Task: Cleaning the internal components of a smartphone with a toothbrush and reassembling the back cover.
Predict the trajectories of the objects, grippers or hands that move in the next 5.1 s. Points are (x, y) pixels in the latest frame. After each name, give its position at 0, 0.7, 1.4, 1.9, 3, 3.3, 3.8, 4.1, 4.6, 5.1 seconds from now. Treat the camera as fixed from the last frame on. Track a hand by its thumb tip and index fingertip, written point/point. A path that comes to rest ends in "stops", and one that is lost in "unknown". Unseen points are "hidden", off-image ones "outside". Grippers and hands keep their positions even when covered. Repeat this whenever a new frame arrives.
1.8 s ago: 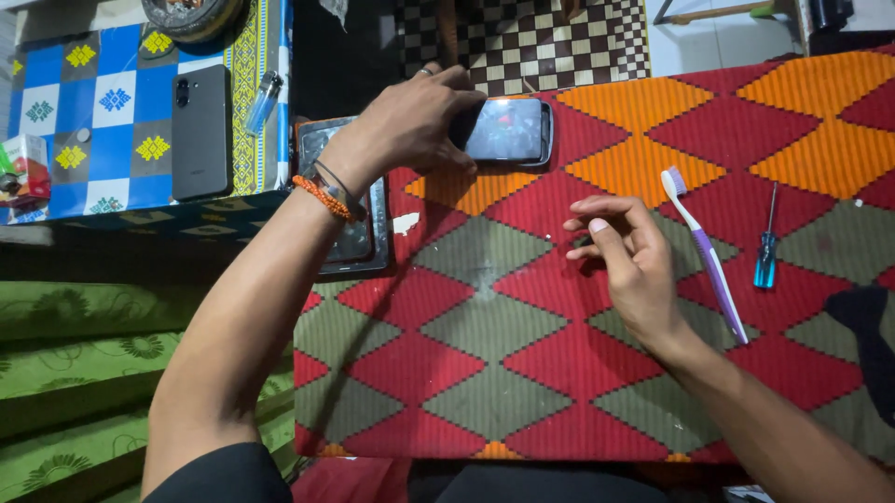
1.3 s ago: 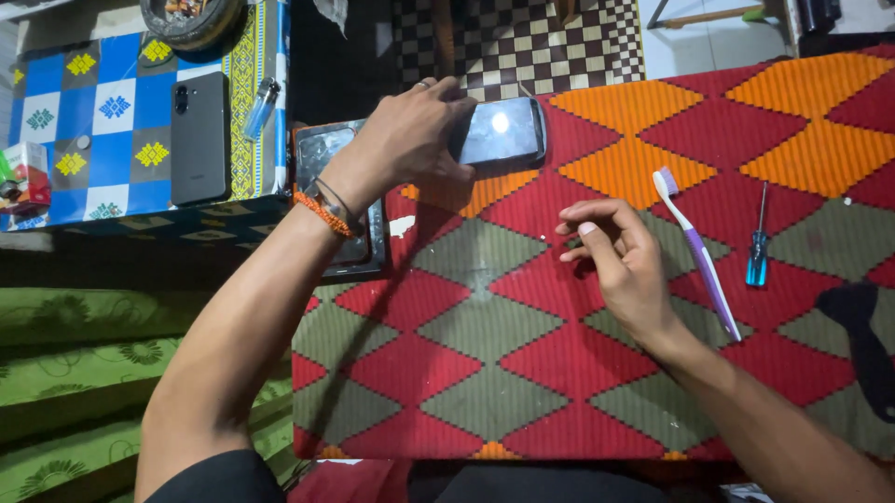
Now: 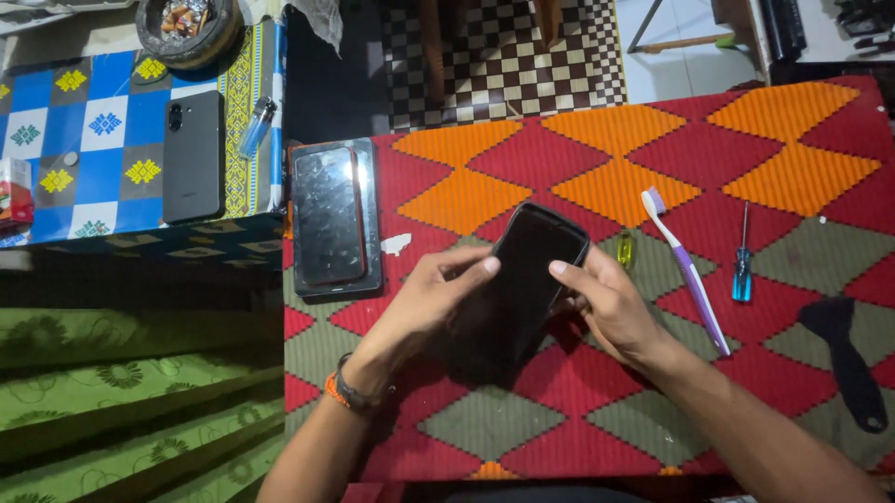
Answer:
black smartphone with back cover: (515, 291) (514, 335) (503, 259) (513, 231) (514, 231) (473, 287) (464, 300) (463, 301) (465, 295) (475, 286)
left hand: (509, 275)/(517, 256) (495, 266)/(507, 248) (498, 269)/(486, 231) (509, 312)/(506, 256) (507, 283)/(506, 250) (455, 242)/(460, 229) (474, 252)/(476, 217) (473, 260)/(474, 214) (449, 243)/(456, 203) (451, 244)/(462, 228)
right hand: (551, 265)/(537, 242) (541, 277)/(509, 263) (521, 308)/(510, 274) (530, 291)/(520, 269) (531, 283)/(516, 268) (513, 325)/(499, 317) (497, 339)/(490, 322) (498, 342)/(489, 323) (500, 328)/(495, 318) (494, 344)/(491, 296)

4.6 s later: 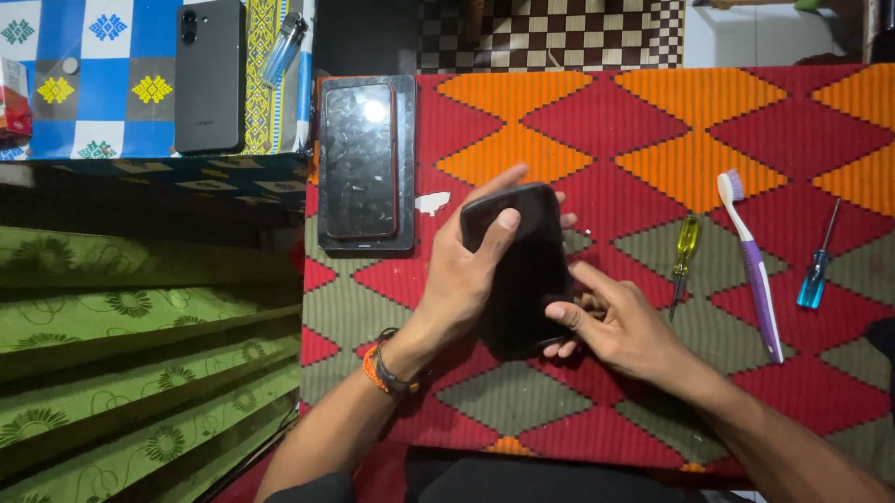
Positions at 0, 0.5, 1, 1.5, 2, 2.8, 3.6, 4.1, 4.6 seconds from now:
black smartphone with back cover: (519, 271) (527, 261) (594, 199) (567, 223) (573, 224) (549, 255) (538, 265) (539, 267) (576, 233)
left hand: (517, 213)/(526, 165) (511, 212)/(522, 193) (553, 260)/(546, 248) (548, 246)/(532, 250) (551, 243)/(545, 235) (519, 221)/(528, 222) (512, 216)/(515, 220) (523, 218)/(524, 208) (556, 254)/(553, 222)
right hand: (548, 309)/(542, 296) (538, 324)/(538, 271) (585, 271)/(593, 215) (569, 275)/(570, 223) (587, 271)/(572, 234) (566, 277)/(546, 246) (562, 290)/(547, 266) (567, 287)/(548, 266) (594, 263)/(578, 242)

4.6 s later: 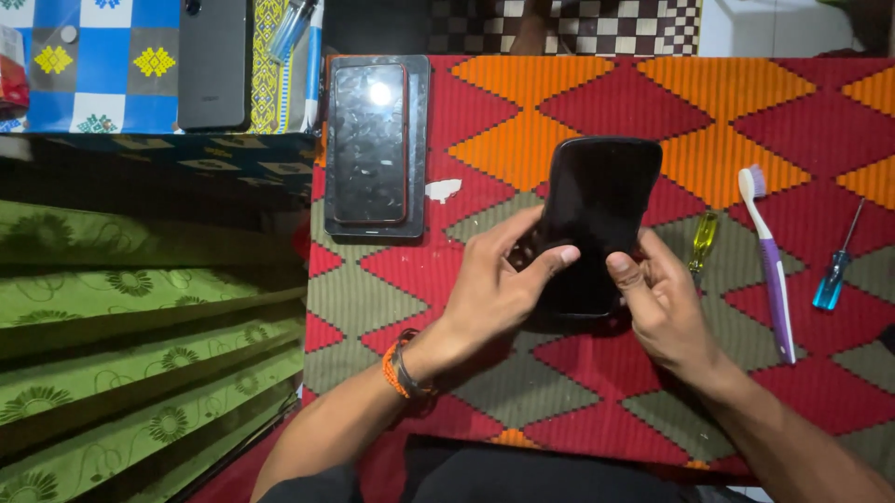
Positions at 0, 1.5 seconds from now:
black smartphone with back cover: (594, 226) (538, 172)
left hand: (574, 248)/(572, 215) (563, 228)/(479, 134)
right hand: (610, 258)/(594, 236) (600, 268)/(576, 236)

